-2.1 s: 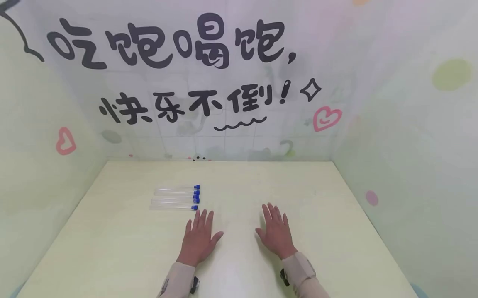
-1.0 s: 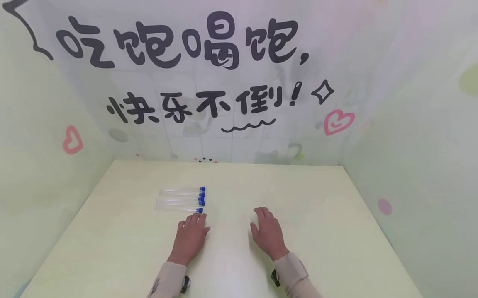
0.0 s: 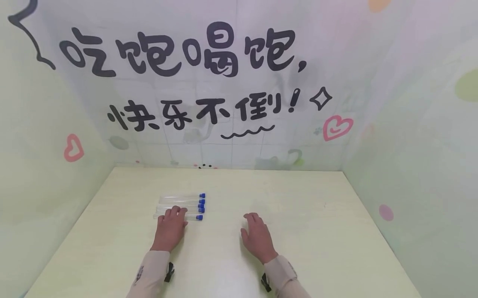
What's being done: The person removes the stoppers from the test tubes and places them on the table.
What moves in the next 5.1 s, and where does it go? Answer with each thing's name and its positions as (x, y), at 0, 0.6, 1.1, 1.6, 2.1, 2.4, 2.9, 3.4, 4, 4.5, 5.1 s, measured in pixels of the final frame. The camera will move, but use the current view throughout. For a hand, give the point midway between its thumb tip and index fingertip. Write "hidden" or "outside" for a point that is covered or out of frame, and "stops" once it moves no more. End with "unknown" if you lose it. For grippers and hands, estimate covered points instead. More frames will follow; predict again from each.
clear test tube: (176, 217) (176, 217) (176, 217) (173, 222) (171, 224) (174, 223) (180, 223) (185, 226) (193, 229) (196, 232) (199, 233)
blue stopper: (199, 218) (199, 218) (199, 218) (197, 226) (195, 221) (199, 221) (206, 224) (211, 227) (220, 231) (224, 233) (227, 233)
left hand: (180, 216) (180, 216) (178, 219) (178, 224) (175, 222) (177, 223) (185, 224) (190, 226) (199, 229) (202, 232) (205, 234)
right hand: (237, 222) (231, 219) (224, 218) (223, 218) (221, 217) (218, 216) (216, 216) (214, 221) (214, 228) (215, 234) (220, 234)

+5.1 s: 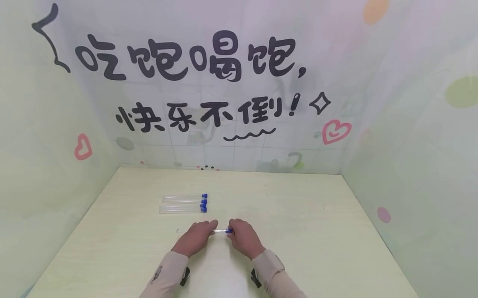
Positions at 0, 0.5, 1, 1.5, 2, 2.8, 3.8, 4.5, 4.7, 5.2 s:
clear test tube: (202, 230) (204, 230) (206, 229) (204, 230) (200, 232) (192, 236) stops
blue stopper: (229, 231) (232, 232) (234, 233) (239, 234) (253, 233) (274, 237) (274, 239) (275, 242) (275, 242) hidden
left hand: (208, 232) (210, 232) (210, 232) (209, 232) (204, 233) (197, 237) (196, 238) (196, 236) (196, 236) (197, 232)
right hand: (222, 232) (225, 234) (225, 235) (231, 235) (245, 234) (266, 238) (266, 239) (266, 236) (266, 236) (261, 230)

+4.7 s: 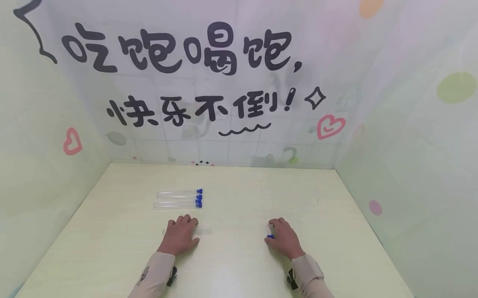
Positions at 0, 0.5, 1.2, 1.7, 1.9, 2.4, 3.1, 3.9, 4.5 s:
left hand: (191, 232) (192, 228) (190, 214) (184, 212) (183, 211) (180, 209) (176, 208) stops
right hand: (261, 231) (256, 225) (243, 217) (236, 215) (236, 214) (234, 213) (231, 212) (226, 209) (222, 208)

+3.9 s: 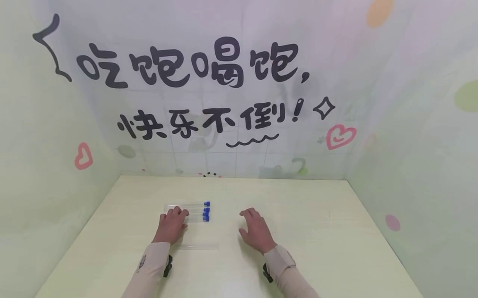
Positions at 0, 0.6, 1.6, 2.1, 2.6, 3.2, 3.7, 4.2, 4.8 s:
clear test tube: (182, 219) (182, 219) (180, 224) (182, 222) (189, 221) (195, 223) (202, 224) (207, 225) (210, 227)
blue stopper: (206, 219) (206, 219) (205, 225) (207, 222) (215, 223) (220, 225) (228, 226) (232, 229) (235, 230)
left hand: (181, 220) (182, 220) (181, 224) (183, 224) (191, 224) (195, 226) (202, 226) (205, 228) (208, 230)
right hand: (233, 221) (230, 220) (222, 221) (220, 223) (220, 223) (218, 224) (220, 228) (223, 231) (228, 232)

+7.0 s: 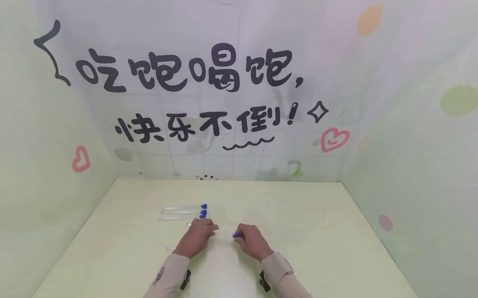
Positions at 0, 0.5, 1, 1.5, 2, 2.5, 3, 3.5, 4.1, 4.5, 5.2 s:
clear test tube: (210, 229) (213, 230) (213, 227) (205, 226) (198, 228) (196, 232) (196, 235) (195, 236) (196, 237) (195, 237) (196, 241)
blue stopper: (237, 236) (240, 231) (245, 227) (256, 225) (268, 228) (272, 234) (274, 240) (275, 241) (275, 241) (275, 240) hidden
left hand: (210, 232) (212, 229) (210, 227) (205, 227) (199, 228) (197, 230) (197, 234) (196, 236) (196, 236) (197, 235) (198, 232)
right hand: (228, 237) (232, 233) (237, 228) (248, 226) (260, 229) (264, 234) (267, 239) (267, 240) (268, 241) (267, 241) (265, 234)

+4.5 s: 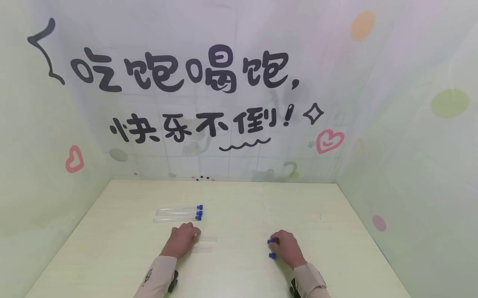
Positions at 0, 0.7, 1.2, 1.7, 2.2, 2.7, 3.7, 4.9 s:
left hand: (193, 236) (193, 233) (192, 230) (185, 222) (185, 219) (183, 219) (176, 220) (171, 226)
right hand: (263, 241) (261, 235) (258, 233) (249, 228) (240, 227) (235, 225) (223, 224) (215, 226)

